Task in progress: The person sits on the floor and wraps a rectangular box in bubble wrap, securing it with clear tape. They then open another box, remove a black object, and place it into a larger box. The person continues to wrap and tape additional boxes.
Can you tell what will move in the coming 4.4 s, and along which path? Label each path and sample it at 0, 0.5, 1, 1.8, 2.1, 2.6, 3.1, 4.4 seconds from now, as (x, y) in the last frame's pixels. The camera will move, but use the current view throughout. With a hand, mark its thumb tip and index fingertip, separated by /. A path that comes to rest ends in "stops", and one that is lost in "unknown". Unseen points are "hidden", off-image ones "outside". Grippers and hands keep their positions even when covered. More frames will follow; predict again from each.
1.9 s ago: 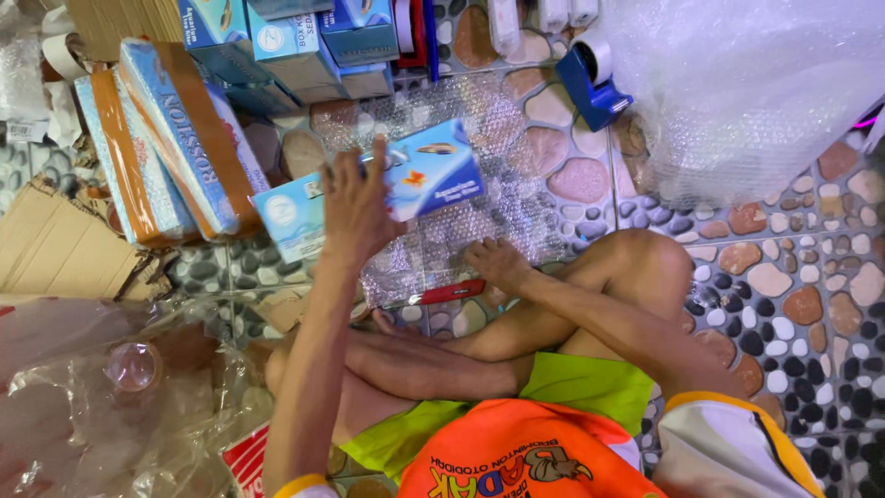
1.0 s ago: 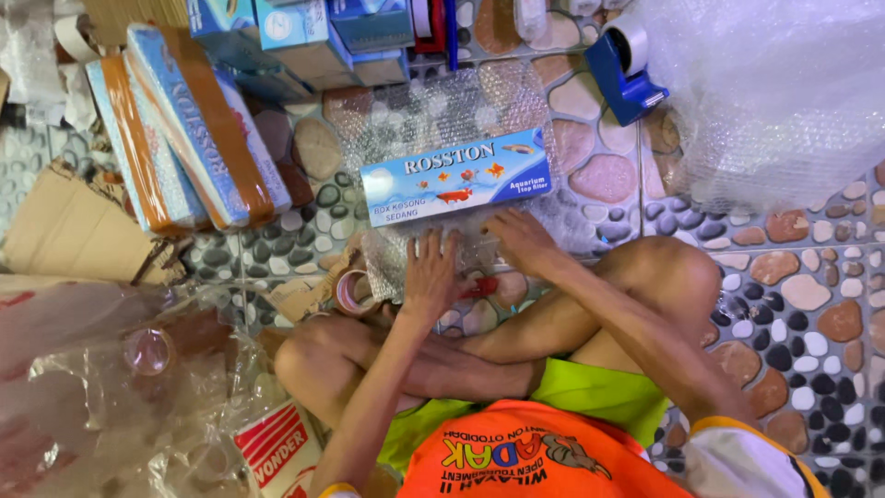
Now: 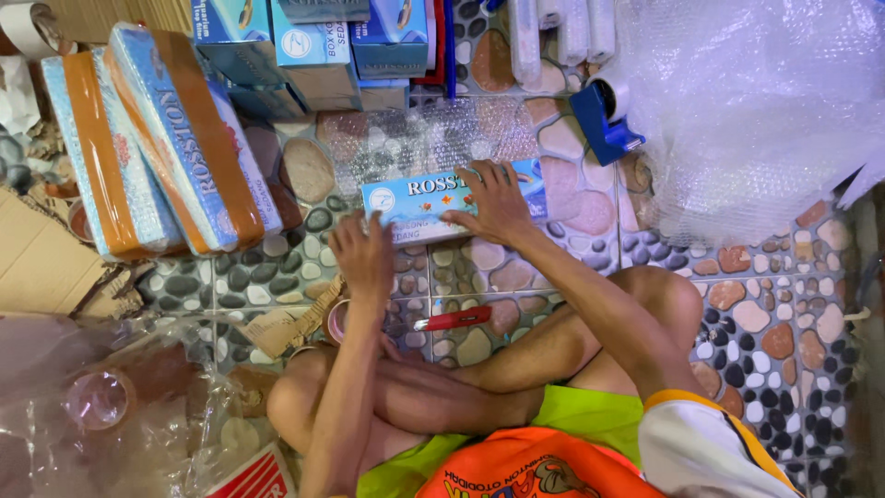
blue Rosston aquarium filter box: (454, 202) (445, 230) (447, 222) (444, 223) (442, 225) (442, 215) (439, 224) (434, 218)
bubble wrap sheet: (442, 169) (430, 187) (444, 217) (448, 220) (448, 223) (449, 215) (448, 221) (432, 219)
blue tape dispenser: (604, 120) (604, 120) (604, 120) (604, 120) (604, 120) (604, 120) (599, 121) (542, 159)
left hand: (393, 219)/(378, 212) (473, 267)/(467, 234) (473, 258)/(462, 236) (464, 240)/(457, 239) (390, 227)/(396, 202) (460, 245)/(440, 193) (461, 234)/(440, 204) (439, 226)/(429, 207)
right hand: (442, 217)/(457, 168) (433, 157)/(425, 110) (460, 230)/(465, 228) (466, 234)/(464, 205) (464, 228)/(461, 215) (459, 217)/(455, 205) (598, 157)/(631, 136) (551, 214)/(555, 213)

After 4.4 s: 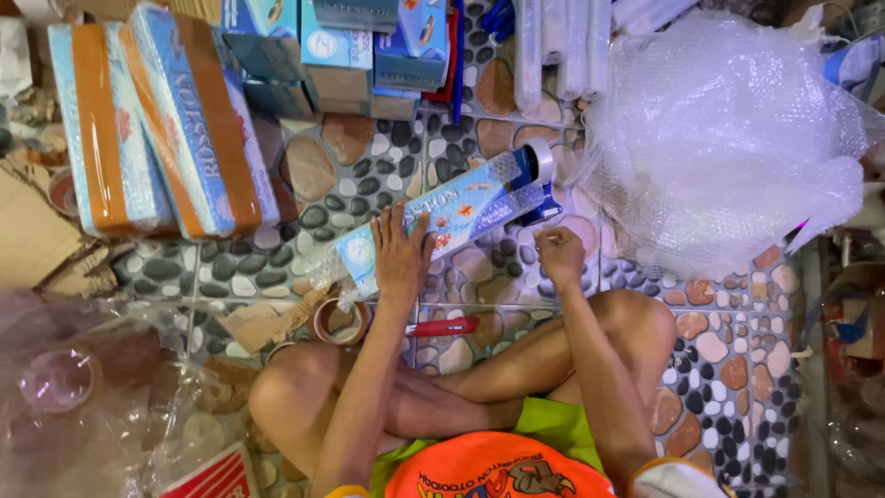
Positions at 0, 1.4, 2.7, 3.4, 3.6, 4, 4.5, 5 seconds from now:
blue Rosston aquarium filter box: (429, 225) (474, 226) (487, 218) (472, 227) (477, 227) (481, 230) (483, 234) (470, 233)
bubble wrap sheet: (429, 225) (477, 207) (487, 218) (472, 227) (477, 227) (481, 230) (483, 234) (470, 233)
left hand: (435, 233)/(427, 214) (455, 255)/(451, 230) (504, 260)/(490, 233) (517, 258)/(480, 241) (525, 261)/(486, 245) (524, 266)/(486, 243) (462, 263)/(459, 235) (462, 273)/(481, 261)
right hand: (539, 234)/(543, 233) (497, 249)/(498, 220) (530, 215)/(526, 195) (544, 237)/(559, 236) (535, 203)/(533, 202) (486, 213)/(506, 193) (538, 200)/(544, 189) (545, 245)/(565, 242)

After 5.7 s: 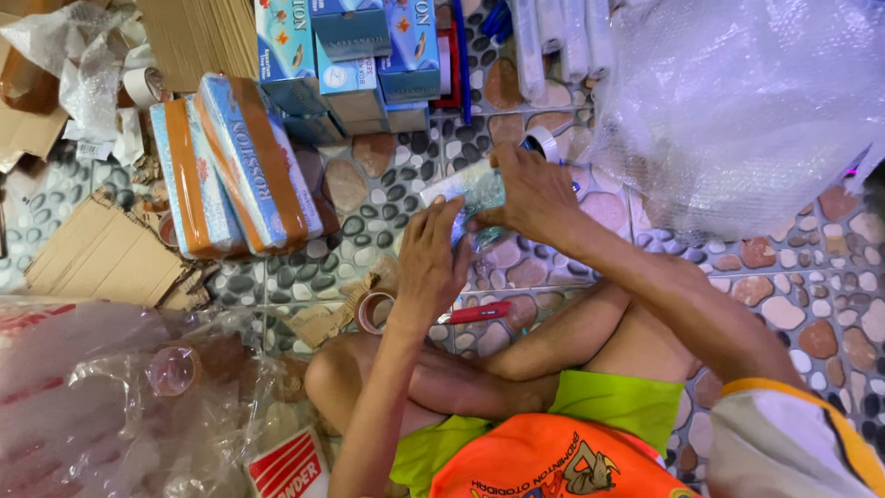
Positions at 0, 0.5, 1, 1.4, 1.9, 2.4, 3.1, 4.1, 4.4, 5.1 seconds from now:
blue Rosston aquarium filter box: (465, 202) (430, 181) (436, 222) (450, 217) (495, 192) (454, 212) (463, 205) (446, 216) (445, 216) (436, 232)
bubble wrap sheet: (465, 202) (436, 185) (444, 222) (460, 214) (498, 179) (455, 206) (463, 205) (446, 216) (445, 216) (436, 232)
left hand: (470, 234)/(463, 199) (408, 169)/(366, 145) (424, 193)/(413, 179) (517, 176)/(497, 169) (497, 213)/(492, 189) (488, 250)/(472, 224) (483, 236)/(464, 223) (481, 246)/(460, 226) (484, 247)/(463, 227) (476, 246)/(449, 249)
right hand: (471, 225)/(498, 167) (533, 150)/(531, 136) (523, 237)/(528, 257) (536, 163)/(517, 212) (500, 223)/(495, 196) (441, 182)/(440, 164) (460, 226)/(447, 198) (579, 218)/(599, 219) (467, 199)/(478, 199) (532, 168)/(538, 160)

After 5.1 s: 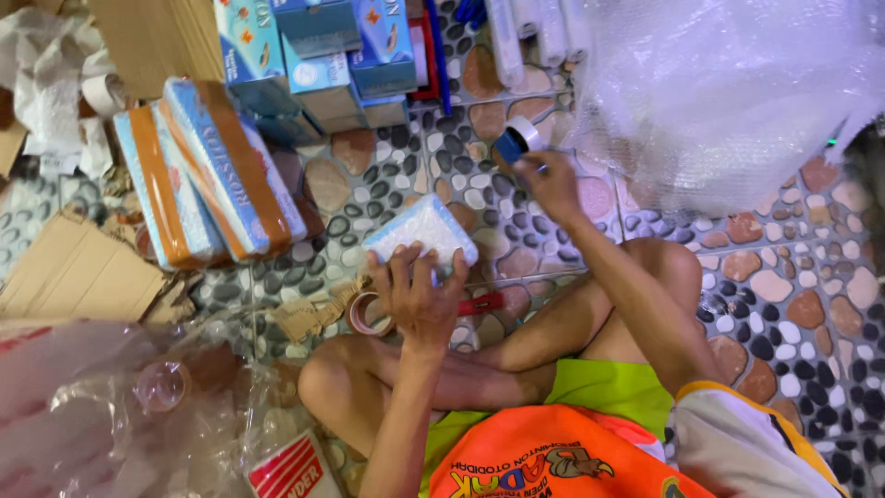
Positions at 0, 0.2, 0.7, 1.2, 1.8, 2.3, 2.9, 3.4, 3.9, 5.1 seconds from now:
blue Rosston aquarium filter box: (422, 238) (421, 243) (423, 236) (418, 237) (424, 239) (430, 223) (470, 221) stops
bubble wrap sheet: (422, 238) (421, 243) (423, 236) (418, 237) (424, 239) (430, 223) (470, 221) stops
blue tape dispenser: (519, 148) (519, 148) (519, 148) (519, 148) (519, 148) (527, 164) (578, 131) stops
brown packing tape roll: (371, 313) (371, 313) (371, 313) (371, 313) (371, 313) (371, 313) (363, 307) (461, 348) (471, 355) (466, 345)
left hand: (463, 251)/(436, 255) (455, 257)/(394, 252) (449, 250)/(381, 245) (453, 246)/(390, 250) (454, 279)/(418, 193) (387, 210)/(335, 203) (390, 304)/(381, 305) (478, 379)/(474, 367) (491, 379)/(471, 387) (499, 368)/(482, 378)
right hand: (516, 163)/(521, 154) (551, 173)/(550, 169) (554, 202)/(563, 200) (417, 251)/(436, 244) (415, 247)/(432, 188) (491, 180)/(500, 175) (545, 193)/(547, 188) (481, 363)/(474, 278) (494, 371)/(494, 322) (500, 347)/(518, 301)

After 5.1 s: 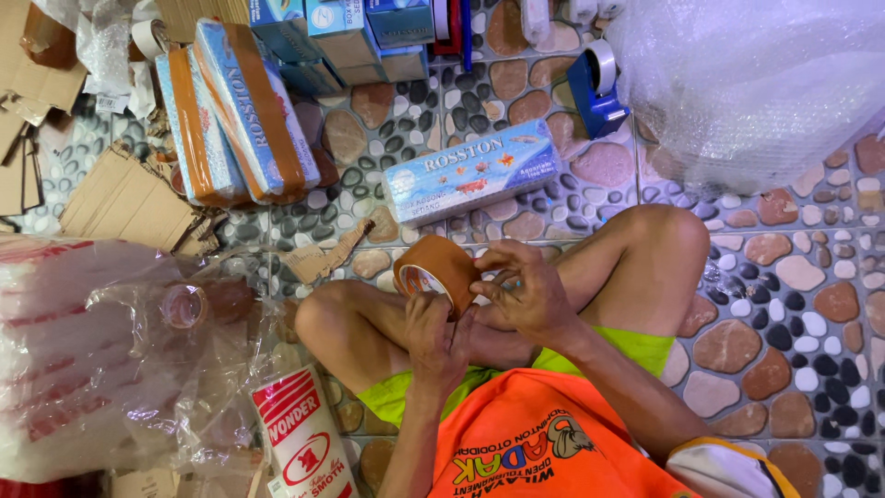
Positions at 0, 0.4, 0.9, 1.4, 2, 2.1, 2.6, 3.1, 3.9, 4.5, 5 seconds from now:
blue Rosston aquarium filter box: (472, 173) (472, 173) (472, 173) (472, 173) (475, 185) (476, 185) (449, 173) (458, 148) (461, 157) (464, 151) (440, 164)
bubble wrap sheet: (472, 173) (472, 173) (472, 173) (472, 173) (475, 185) (476, 185) (449, 173) (458, 148) (461, 157) (464, 151) (440, 164)
brown packing tape roll: (436, 277) (437, 271) (445, 277) (365, 236) (354, 220) (354, 224) (339, 187) (385, 187) (505, 107) (367, 257) (381, 243)
left hand: (472, 307)/(454, 314) (476, 305)/(458, 319) (479, 308)/(463, 310) (396, 253)/(384, 232) (388, 205)/(385, 214) (386, 204)/(384, 212) (364, 187)/(353, 172) (435, 175)/(397, 167) (534, 108)/(524, 105) (388, 246)/(377, 253) (421, 222)/(395, 226)
right hand: (474, 286)/(494, 240) (485, 278)/(501, 239) (481, 298)/(486, 292) (581, 150)/(583, 149) (564, 169)/(569, 166) (564, 162)/(570, 164) (515, 144)/(525, 164) (437, 200)/(466, 139) (540, 128)/(550, 117) (551, 130)/(549, 129) (479, 280)/(473, 258)

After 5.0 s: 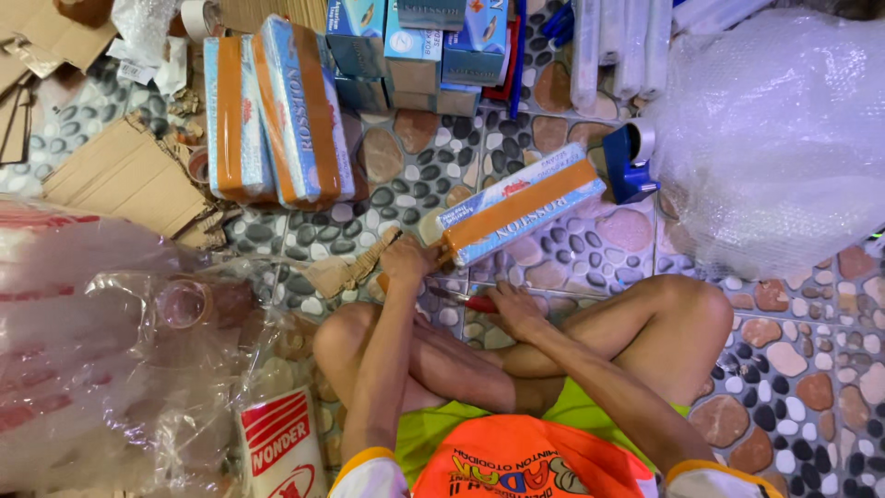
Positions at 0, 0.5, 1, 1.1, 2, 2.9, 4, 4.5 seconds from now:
blue Rosston aquarium filter box: (521, 205) (521, 205) (521, 205) (521, 205) (521, 205) (489, 219) (612, 165) (506, 202)
bubble wrap sheet: (521, 205) (521, 205) (521, 205) (521, 205) (521, 205) (489, 219) (612, 165) (506, 202)
brown packing tape roll: (401, 266) (410, 257) (430, 241) (427, 238) (460, 269) (379, 249) (499, 200) (537, 164)
red utility knife: (477, 302) (454, 259) (476, 316) stops
left hand: (441, 251)/(413, 251) (423, 250)/(418, 248) (423, 223)/(414, 223) (426, 220)/(414, 223) (470, 291)/(464, 259) (387, 241)/(380, 232) (542, 183)/(522, 173) (560, 163)/(554, 159)
right hand: (490, 319)/(487, 296) (482, 298)/(464, 271) (570, 241)/(588, 229) (595, 218)/(639, 190) (466, 260)/(466, 260) (574, 201)/(580, 201) (552, 191)/(607, 153) (579, 187)/(565, 198)

